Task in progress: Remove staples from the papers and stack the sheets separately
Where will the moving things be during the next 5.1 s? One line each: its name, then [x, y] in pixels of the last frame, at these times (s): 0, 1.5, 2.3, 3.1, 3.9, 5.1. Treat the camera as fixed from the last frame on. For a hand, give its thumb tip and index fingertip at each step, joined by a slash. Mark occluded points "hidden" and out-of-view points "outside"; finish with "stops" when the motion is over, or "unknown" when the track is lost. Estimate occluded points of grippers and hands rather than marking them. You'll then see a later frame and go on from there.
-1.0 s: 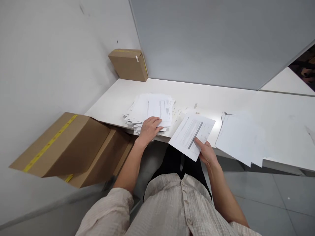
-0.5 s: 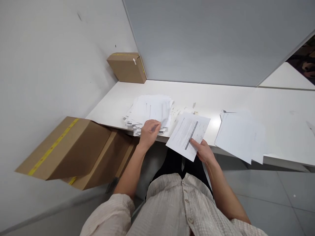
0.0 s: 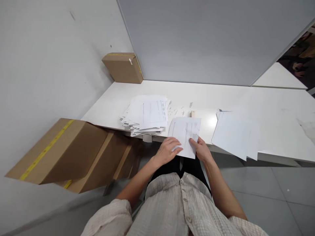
white printed sheets: [184, 136] [195, 120] [195, 120] [195, 126] [198, 129] [209, 142]
left hand: [180, 147]/[181, 144] [178, 122]/[180, 124] [179, 123]/[180, 124] [178, 123]/[186, 121] [178, 125]/[180, 125] [186, 126]/[192, 119]
right hand: [191, 138]/[188, 133] [199, 129]/[199, 124] [199, 129]/[199, 124] [212, 135]/[225, 121] [210, 136]/[208, 137] [207, 154]/[205, 156]

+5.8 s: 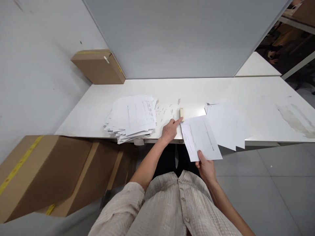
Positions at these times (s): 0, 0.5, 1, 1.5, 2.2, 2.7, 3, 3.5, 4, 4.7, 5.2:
white printed sheets: [201, 138] [227, 127] [226, 130] stops
printed form sheet: [140, 114] [140, 114] [140, 114] [139, 115] [174, 137] [174, 141] [173, 142] [179, 143] hidden hidden hidden
white sheets with printed text: hidden hidden hidden hidden [137, 114] [137, 111] [138, 112] [157, 126] [179, 140] [177, 128] [180, 127]
left hand: [173, 126]/[181, 118] [175, 125]/[179, 117] [153, 130]/[150, 123] [138, 130]/[140, 128] [147, 136]/[146, 131] [136, 126]/[138, 126] [135, 122]/[134, 124] [163, 143]/[162, 143] [185, 158]/[182, 148] [169, 131]/[167, 126] [169, 129]/[169, 125]
right hand: [199, 151]/[198, 153] [226, 135]/[225, 137] [224, 141]/[221, 143] [190, 140]/[186, 143] [179, 140]/[177, 138] [179, 145]/[176, 143] [179, 145]/[176, 143] [180, 142]/[177, 141] [185, 144]/[182, 143] [195, 128]/[192, 131] [189, 125]/[190, 128]

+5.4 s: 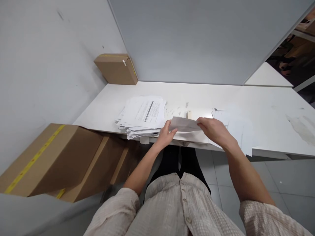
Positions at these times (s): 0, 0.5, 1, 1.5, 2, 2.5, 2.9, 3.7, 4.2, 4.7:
white sheets with printed text: [188, 125] [198, 121] [198, 121] [197, 121] [197, 148] [203, 145] [202, 143] [232, 132] [230, 133] [230, 133]
left hand: [177, 128]/[175, 120] [181, 118]/[182, 110] [183, 118]/[184, 119] [183, 119]/[185, 119] [183, 136]/[182, 133] [186, 127]/[188, 119] [184, 126]/[190, 120] [183, 126]/[186, 118] [168, 125]/[167, 119] [154, 126]/[151, 122]
right hand: [200, 124]/[200, 127] [206, 124]/[205, 120] [203, 124]/[203, 119] [202, 126]/[201, 122] [205, 149]/[203, 146] [209, 146]/[206, 145] [208, 144]/[206, 143] [241, 135]/[245, 134] [207, 136]/[209, 130] [189, 142]/[188, 136]

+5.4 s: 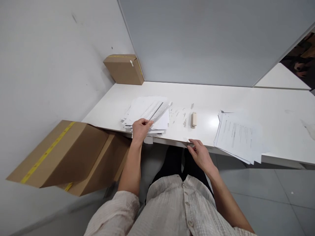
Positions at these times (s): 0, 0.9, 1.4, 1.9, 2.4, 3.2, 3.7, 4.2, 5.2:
printed sheet with dark stripe: [155, 111] [190, 137] [188, 140] [186, 143] [193, 140] hidden hidden hidden hidden
white sheets with printed paragraphs: hidden [154, 112] [154, 112] [153, 110] [173, 131] [190, 135] [196, 131] [194, 131] [195, 124]
left hand: [152, 122]/[151, 124] [152, 128]/[151, 125] [148, 123]/[150, 123] [146, 117]/[145, 119] [181, 149]/[181, 150] [175, 131]/[177, 128] [181, 127]/[182, 122] [181, 126]/[182, 124] [182, 124]/[183, 126]
right hand: [189, 146]/[187, 140] [192, 140]/[192, 136] [191, 143]/[189, 140] [191, 144]/[188, 141] [193, 139]/[187, 138] [196, 148]/[192, 146] [202, 133]/[204, 127] [202, 131]/[201, 125] [203, 134]/[202, 129]

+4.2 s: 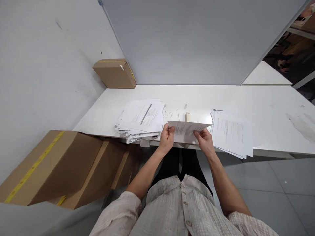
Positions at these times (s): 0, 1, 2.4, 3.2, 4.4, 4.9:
white sheets with printed paragraphs: [187, 131] [188, 124] [202, 147] hidden [231, 134] [231, 134]
printed sheet with dark stripe: [146, 114] [146, 114] [146, 114] [146, 114] [149, 117] [156, 121]
left hand: [174, 127]/[176, 125] [175, 125]/[177, 127] [182, 129]/[188, 122] [182, 130]/[186, 122] [148, 131]/[148, 130] [155, 135]/[157, 135]
right hand: [196, 131]/[194, 125] [197, 134]/[195, 128] [210, 148]/[208, 144] unknown

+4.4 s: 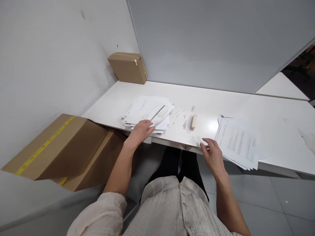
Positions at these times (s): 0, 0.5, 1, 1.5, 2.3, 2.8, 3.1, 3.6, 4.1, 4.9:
printed sheet with dark stripe: [157, 114] [163, 119] [187, 131] [187, 136] [189, 136] [186, 138] hidden hidden hidden hidden
white sheets with printed diagram: hidden hidden [155, 111] [155, 111] [151, 110] [166, 122] [180, 139] [200, 141] [198, 129] [198, 125]
left hand: [154, 127]/[154, 126] [161, 133]/[162, 133] [168, 142]/[170, 139] [154, 124]/[155, 125] [149, 117]/[148, 119] [171, 139]/[173, 140] [186, 157]/[187, 155] [182, 141]/[178, 128] [184, 127]/[184, 121] [185, 122]/[186, 119]
right hand: [202, 144]/[201, 139] [185, 138]/[179, 136] [186, 137]/[184, 136] [188, 141]/[186, 140] [191, 140]/[189, 137] [191, 137]/[183, 138] [188, 143]/[185, 138] [202, 153]/[200, 150] [204, 135]/[203, 131] [203, 130]/[201, 126]

